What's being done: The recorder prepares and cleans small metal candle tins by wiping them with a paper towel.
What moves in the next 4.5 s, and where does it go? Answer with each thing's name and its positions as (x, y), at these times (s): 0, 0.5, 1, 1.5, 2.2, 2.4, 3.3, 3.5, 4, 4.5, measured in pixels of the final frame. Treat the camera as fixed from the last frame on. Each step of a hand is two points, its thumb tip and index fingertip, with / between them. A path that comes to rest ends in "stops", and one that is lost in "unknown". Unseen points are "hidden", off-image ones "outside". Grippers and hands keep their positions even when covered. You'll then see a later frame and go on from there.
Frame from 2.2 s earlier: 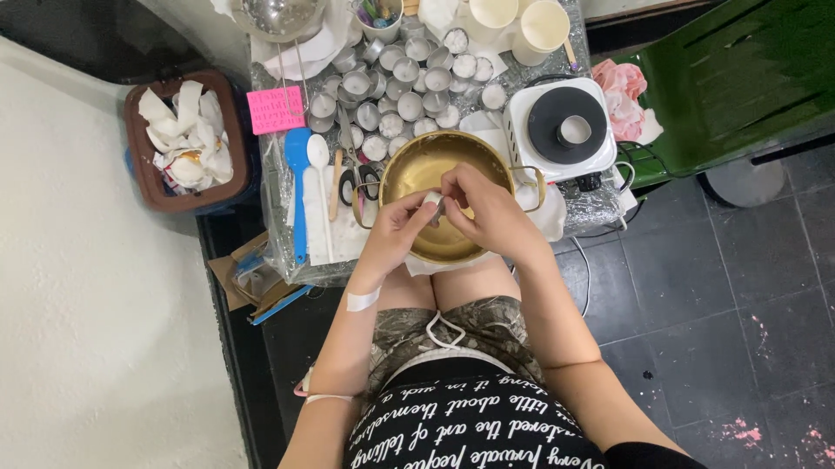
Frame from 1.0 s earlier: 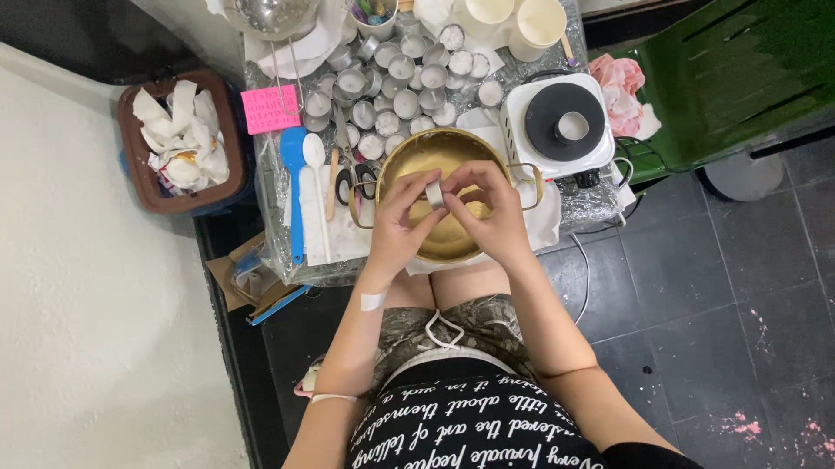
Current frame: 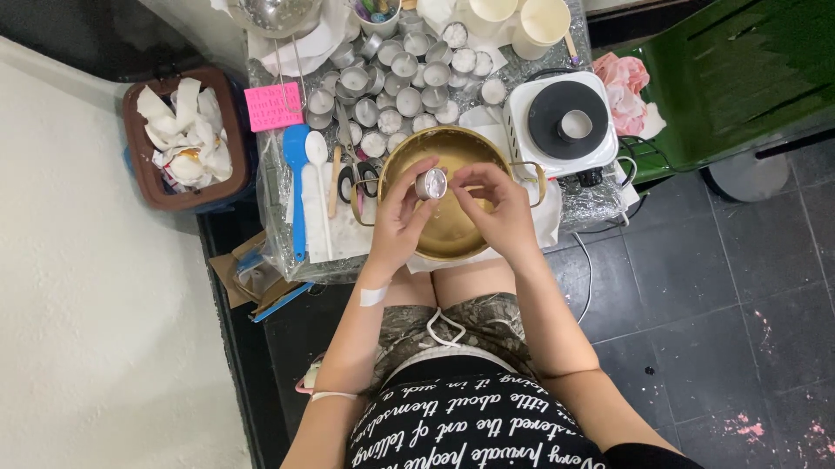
metal tin with white wax residue: (432, 184) (433, 198) (437, 191) (432, 194) (428, 191) (422, 189) (439, 189) (445, 182) stops
left hand: (437, 202)/(429, 163) (440, 211)/(434, 173) (444, 206)/(438, 167) (442, 211)/(423, 172) (440, 206)/(423, 174) (435, 202)/(419, 172) (435, 211)/(419, 168) (442, 206)/(423, 165) (419, 200)/(437, 184) (444, 204)/(437, 170)
right hand: (457, 193)/(458, 176) (439, 207)/(455, 194) (445, 201)/(473, 195) (448, 200)/(467, 189) (459, 186)/(457, 177) (470, 180)/(469, 169) (439, 211)/(443, 171) (447, 206)/(449, 167) (458, 204)/(454, 159) (453, 210)/(450, 166)

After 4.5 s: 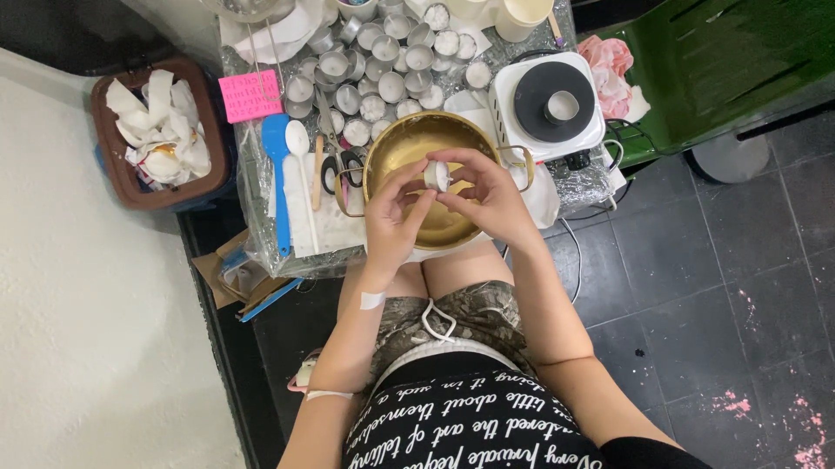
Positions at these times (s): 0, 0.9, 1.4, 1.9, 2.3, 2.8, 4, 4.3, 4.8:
metal tin with white wax residue: (437, 176) (570, 76) (565, 92) (562, 84) stops
small metal candle tin: (391, 87) (391, 87) (391, 87) (391, 87) (391, 87) (391, 87) (403, 95) (390, 121) (406, 156)
left hand: (432, 195)/(424, 161) (439, 199)/(440, 190) (440, 200)/(438, 186) (425, 206)/(441, 213) (383, 201)/(388, 181) (379, 207)/(375, 182) (378, 184)/(370, 164) (387, 155)/(358, 114) (413, 176)/(389, 142)
right hand: (441, 201)/(437, 156) (558, 80)/(585, 54) (559, 81)/(579, 71) (637, 32)/(617, 31) (548, 144)/(544, 127) (428, 146)/(425, 128) (403, 115)/(396, 80) (413, 118)/(399, 111) (446, 169)/(453, 138)

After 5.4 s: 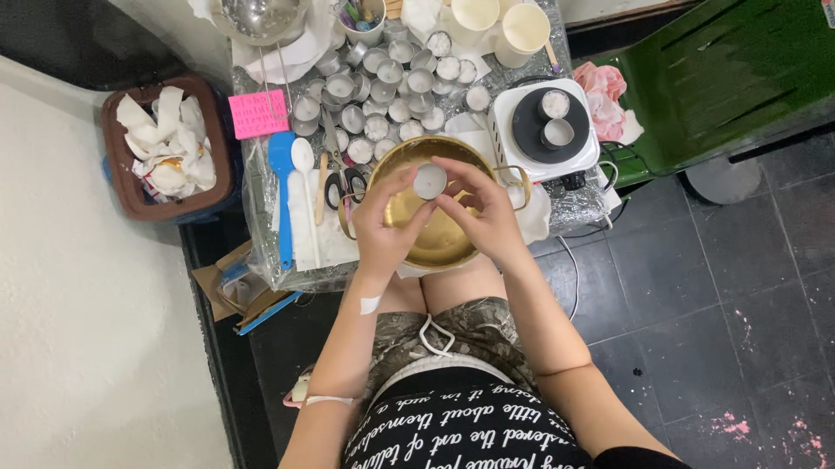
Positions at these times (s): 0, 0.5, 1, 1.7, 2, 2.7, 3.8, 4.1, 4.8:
small metal candle tin: (429, 181) (436, 207) hidden hidden hidden hidden (448, 180) (455, 185) (469, 204)
white paper towel: (630, 128) (630, 128) (630, 128) (650, 132) (647, 128) (687, 67) (478, 134) (471, 151) (471, 181)
left hand: (429, 204)/(410, 173) (444, 226)/(436, 185) (698, 133)/(676, 111) (626, 128)/(628, 117) (619, 104)/(616, 106) (645, 95)/(658, 78) (463, 203)/(445, 158) (466, 214)/(453, 165) (473, 230)/(462, 176)
right hand: (436, 203)/(436, 163) (444, 228)/(445, 191) (709, 159)/(732, 140) (628, 125)/(626, 111) (630, 99)/(631, 101) (749, 36)/(752, 37) (508, 174)/(499, 147) (507, 195)/(491, 158) (490, 206)/(495, 172)

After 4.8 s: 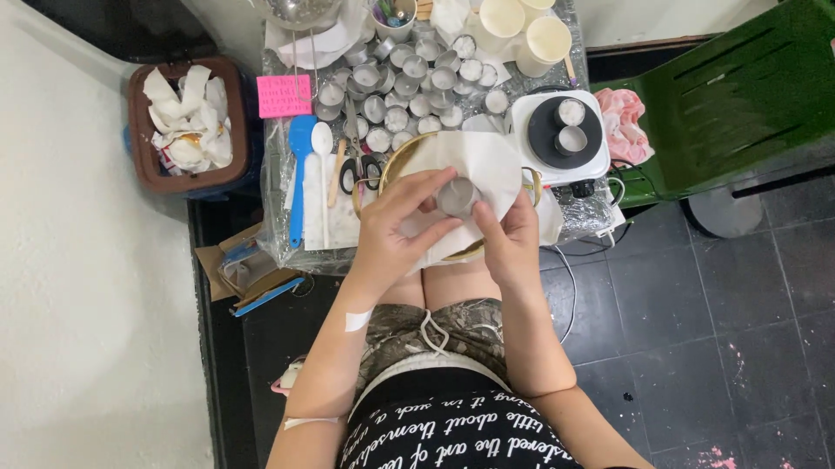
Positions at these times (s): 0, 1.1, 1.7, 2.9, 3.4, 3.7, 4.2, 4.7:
small metal candle tin: (457, 197) (465, 209) (444, 213) (453, 234) (327, 219) (336, 218) stops
white paper towel: (463, 182) (458, 174) (463, 204) (494, 231) (603, 168) (626, 175) (681, 186) (641, 202)
left hand: (459, 225)/(452, 169) (467, 230)/(468, 187) (456, 227)/(441, 198) (471, 255)/(455, 212) (338, 233)/(327, 202) (349, 232)/(339, 203) (346, 235)/(337, 209) (347, 202)/(334, 171)
right hand: (479, 205)/(487, 173) (474, 223)/(471, 200) (489, 219)/(478, 210) (507, 221)/(510, 204) (658, 195)/(651, 163) (675, 200)/(671, 166) (727, 227)/(716, 178) (714, 223)/(687, 172)

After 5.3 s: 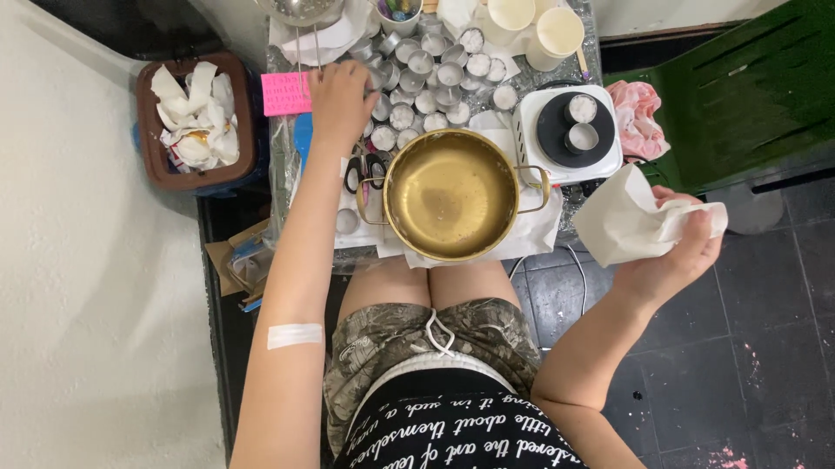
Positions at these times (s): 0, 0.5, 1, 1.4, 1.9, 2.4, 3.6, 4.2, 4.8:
small metal candle tin: (390, 125) (414, 177) (432, 199) (451, 204) (448, 210) (462, 206) (347, 217) stops
white paper towel: (639, 219) (517, 224) (495, 218) (456, 190) (463, 198) (485, 234) (487, 276) (488, 278) (441, 243)
left hand: (377, 96)/(366, 81) (397, 188)/(409, 182) (411, 212)/(418, 191) (461, 227)/(447, 219) (464, 234)/(451, 225) (469, 227)/(454, 223) (355, 229)/(342, 214) (368, 231)/(348, 197) (429, 250)/(421, 217)
right hand: (702, 215)/(679, 208) (564, 199)/(550, 196) (557, 202)/(545, 180) (478, 208)/(484, 201) (478, 209)/(504, 216) (477, 222)/(513, 180) (475, 257)/(473, 249) (477, 254)/(477, 245) (451, 265)/(457, 212)

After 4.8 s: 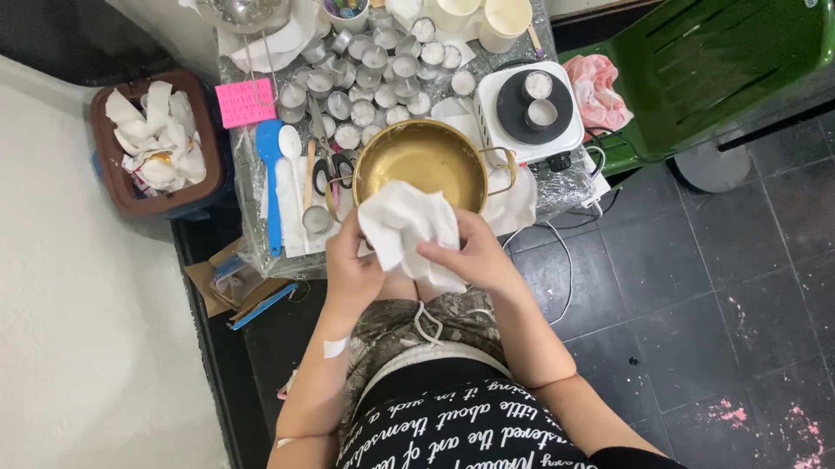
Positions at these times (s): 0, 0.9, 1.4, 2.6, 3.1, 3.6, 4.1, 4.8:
small metal candle tin: (404, 66) (404, 66) (400, 69) (392, 170) (422, 179) (428, 184) (418, 178) (423, 178)
white paper towel: (410, 232) (431, 233) (430, 230) (470, 143) (440, 157) (451, 158) (442, 171) (459, 177)
left hand: (399, 240)/(386, 208) (390, 85)/(388, 62) (400, 90)/(392, 81) (384, 190)/(384, 151) (425, 196)/(392, 139) (436, 196)/(404, 146) (433, 193)/(416, 156) (436, 200)/(423, 146)
right hand: (422, 252)/(423, 199) (444, 229)/(436, 215) (443, 229)/(435, 218) (504, 146)/(495, 127) (452, 173)/(442, 155) (445, 175)/(448, 161) (443, 179)/(432, 174) (445, 181)/(448, 158)

